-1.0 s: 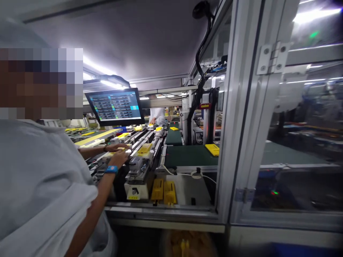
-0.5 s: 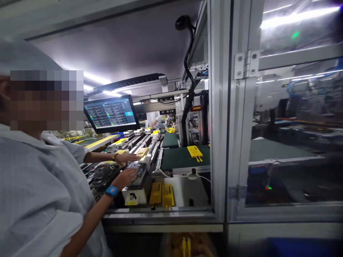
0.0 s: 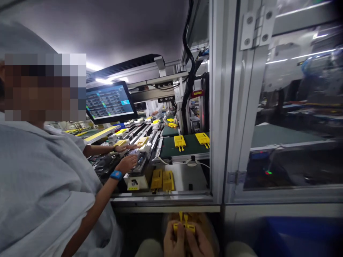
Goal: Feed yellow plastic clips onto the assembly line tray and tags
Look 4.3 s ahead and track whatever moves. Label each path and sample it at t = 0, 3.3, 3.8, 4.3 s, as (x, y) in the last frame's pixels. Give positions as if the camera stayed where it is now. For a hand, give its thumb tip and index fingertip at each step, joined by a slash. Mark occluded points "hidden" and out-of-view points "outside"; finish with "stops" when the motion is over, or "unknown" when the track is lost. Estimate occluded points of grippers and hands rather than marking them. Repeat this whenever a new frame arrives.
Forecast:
yellow plastic tag with prongs: (184, 228) (169, 181) stops
yellow plastic tag with prongs: (180, 141) (191, 234) (158, 178) (156, 183)
yellow plastic tag with prongs: (203, 138) (203, 138) (203, 138) (172, 139)
left hand: (179, 222)/(183, 227) (183, 223)/(179, 218) (159, 182)/(164, 182) (180, 147)/(173, 145)
right hand: (188, 229)/(182, 225) (195, 212)/(187, 221) unknown

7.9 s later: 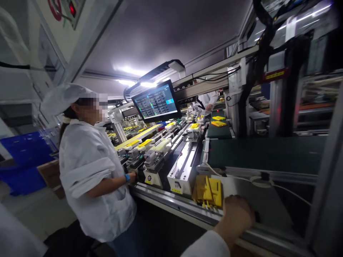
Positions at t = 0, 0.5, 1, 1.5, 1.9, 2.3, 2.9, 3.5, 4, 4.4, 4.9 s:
left hand: (254, 211)/(248, 214) (253, 211)/(248, 212) (255, 202)/(247, 203) (254, 202)/(249, 203) stops

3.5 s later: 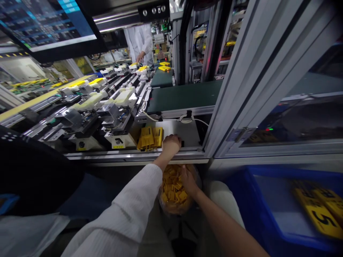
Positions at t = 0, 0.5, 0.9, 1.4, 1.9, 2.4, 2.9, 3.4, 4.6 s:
right hand: (183, 166)/(177, 174) (179, 170)/(176, 169) (175, 188)/(172, 180) (180, 172)/(177, 170) (178, 171)/(180, 169) (180, 170)/(180, 166) (178, 190)/(178, 186) unknown

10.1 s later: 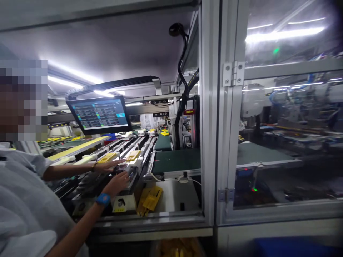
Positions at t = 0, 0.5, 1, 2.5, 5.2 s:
yellow plastic tag with prongs: (180, 253) (183, 251) (180, 253) (180, 227) (151, 196)
left hand: (128, 173)/(133, 175) (134, 205)/(129, 210) (181, 249)/(180, 246) (166, 220)/(180, 230) unknown

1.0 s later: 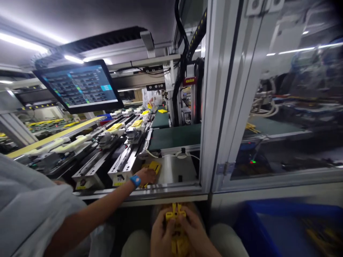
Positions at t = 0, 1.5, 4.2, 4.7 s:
yellow plastic tag with prongs: (176, 215) (176, 196) (148, 170) (148, 170)
yellow plastic tag with prongs: (250, 127) (250, 127) hidden (171, 199)
left hand: (176, 216)/(176, 212) (160, 196)/(175, 201) unknown

